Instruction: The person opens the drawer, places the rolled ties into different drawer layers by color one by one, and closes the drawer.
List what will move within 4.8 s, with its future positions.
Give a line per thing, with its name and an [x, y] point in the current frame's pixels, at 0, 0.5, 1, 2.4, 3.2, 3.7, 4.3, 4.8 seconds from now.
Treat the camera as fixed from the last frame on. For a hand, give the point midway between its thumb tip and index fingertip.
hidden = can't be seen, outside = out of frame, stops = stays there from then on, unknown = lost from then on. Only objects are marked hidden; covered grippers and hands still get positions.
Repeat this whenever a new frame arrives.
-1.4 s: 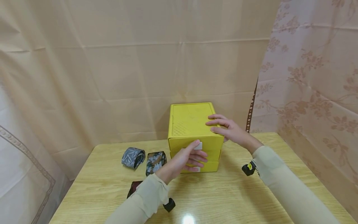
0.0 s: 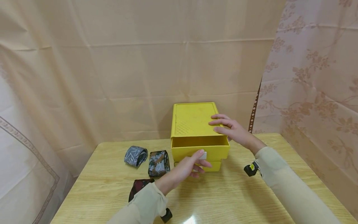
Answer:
yellow plastic drawer with white handle: [201, 152] [201, 157] [202, 160] [204, 172] stops
left hand: [207, 158] [208, 167] [208, 171] [211, 192] [209, 194] stops

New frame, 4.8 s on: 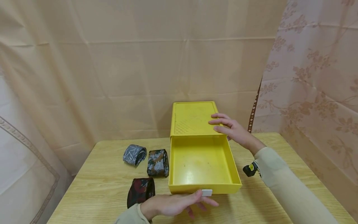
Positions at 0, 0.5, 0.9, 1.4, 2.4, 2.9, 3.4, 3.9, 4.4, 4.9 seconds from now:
left hand: [209, 196] [208, 200] [199, 203] [165, 197] [147, 186] [152, 186] [152, 186] [152, 186] [150, 184] [149, 184]

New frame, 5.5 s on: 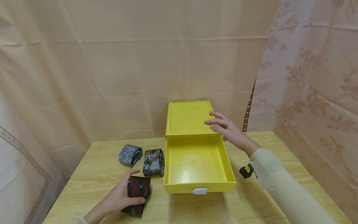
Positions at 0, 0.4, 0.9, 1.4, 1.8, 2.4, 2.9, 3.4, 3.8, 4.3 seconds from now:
dark red patterned rolled tie: [137, 196] [136, 195] [135, 192] [134, 188] [134, 186] [136, 182] [138, 179] [140, 176] [141, 172] [147, 167]
left hand: [143, 183] [141, 184] [141, 183] [140, 177] [140, 175] [142, 171] [144, 168] [146, 164] [146, 161] [152, 156]

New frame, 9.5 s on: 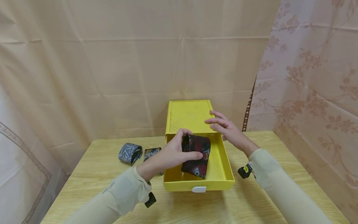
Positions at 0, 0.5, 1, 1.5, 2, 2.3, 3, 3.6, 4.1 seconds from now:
dark red patterned rolled tie: [196, 156] [196, 160] [197, 159] [194, 162] stops
left hand: [198, 143] [199, 149] [200, 148] [198, 153] [199, 161] [195, 163] stops

